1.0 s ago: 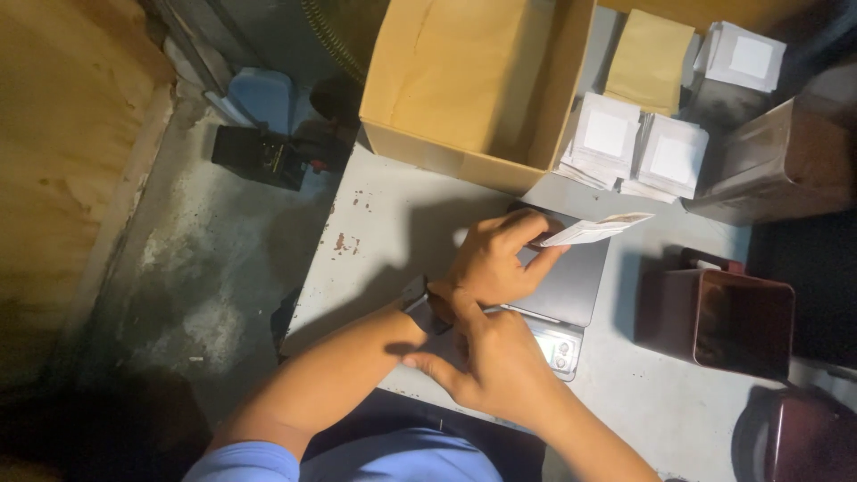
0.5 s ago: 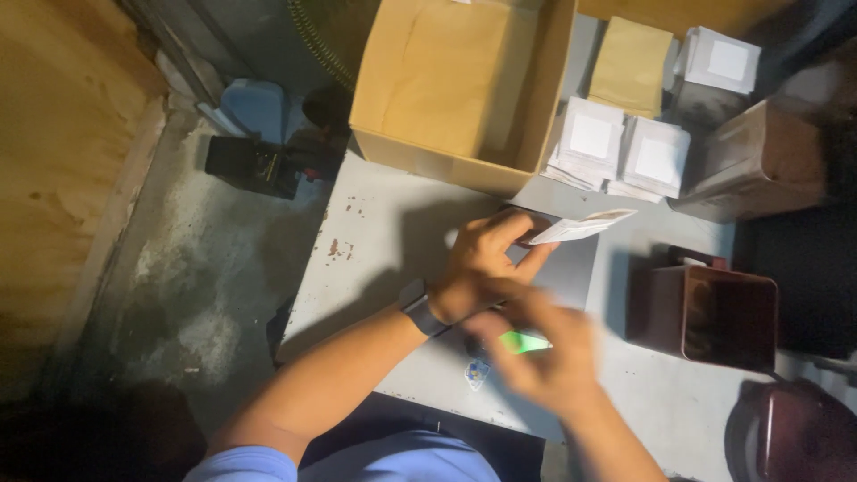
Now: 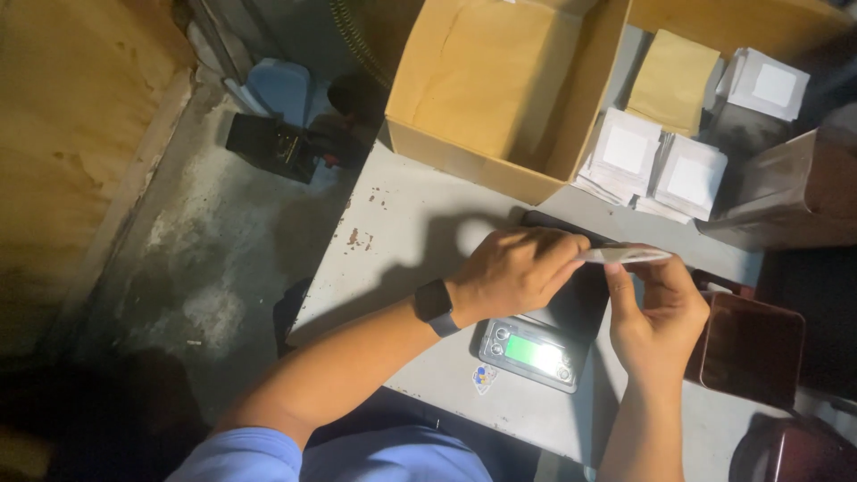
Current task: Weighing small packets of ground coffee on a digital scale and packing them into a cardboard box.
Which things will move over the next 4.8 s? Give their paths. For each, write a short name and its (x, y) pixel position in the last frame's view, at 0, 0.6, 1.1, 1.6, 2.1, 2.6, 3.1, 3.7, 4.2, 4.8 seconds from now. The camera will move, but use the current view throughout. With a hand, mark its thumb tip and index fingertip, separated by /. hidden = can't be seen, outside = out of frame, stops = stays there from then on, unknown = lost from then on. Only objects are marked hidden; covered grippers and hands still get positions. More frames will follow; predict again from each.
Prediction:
white paper coffee packet: (624, 254) (612, 255) (598, 243) (594, 251) (582, 263) (569, 261) (559, 273) outside outside outside
left hand: (575, 253)/(576, 250) (575, 255)/(579, 239) (587, 266)/(561, 250) (573, 274)/(556, 254) (567, 267)/(570, 250) (557, 271)/(563, 250) (574, 277)/(565, 267) outside outside outside
right hand: (613, 261)/(622, 255) (611, 263)/(620, 255) (595, 272)/(609, 254) (588, 278)/(598, 264) (577, 281)/(585, 283) (556, 284)/(553, 273) (542, 297)/(550, 287) (598, 271)/(606, 261) (601, 271)/(610, 259) (605, 272)/(614, 259)

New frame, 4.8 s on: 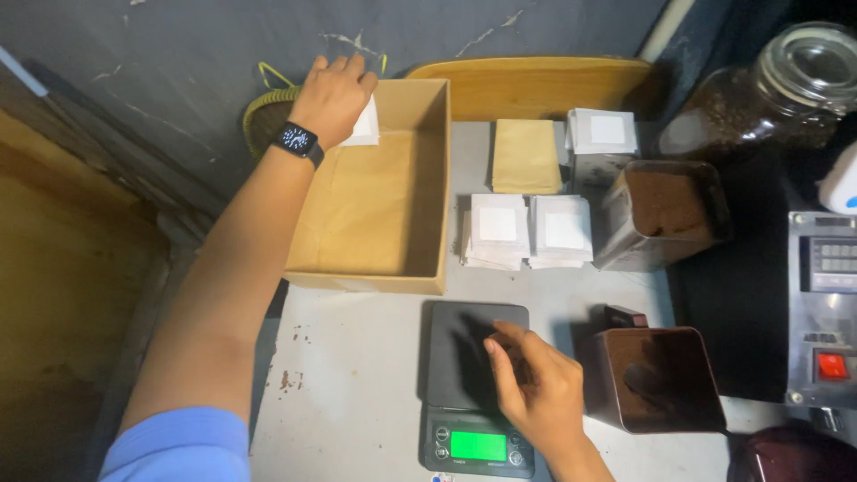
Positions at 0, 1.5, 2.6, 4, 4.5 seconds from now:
white paper coffee packet: hidden (522, 298) (541, 316) (675, 431) (637, 365)
left hand: (341, 94)/(359, 90) (525, 308)/(524, 314) (518, 331)/(498, 340) (651, 444)/(711, 418) (615, 384)/(627, 348)
right hand: (492, 345)/(497, 329) (521, 338)/(520, 308) (558, 350)/(558, 361) (711, 449)/outside (739, 448)/(774, 433)

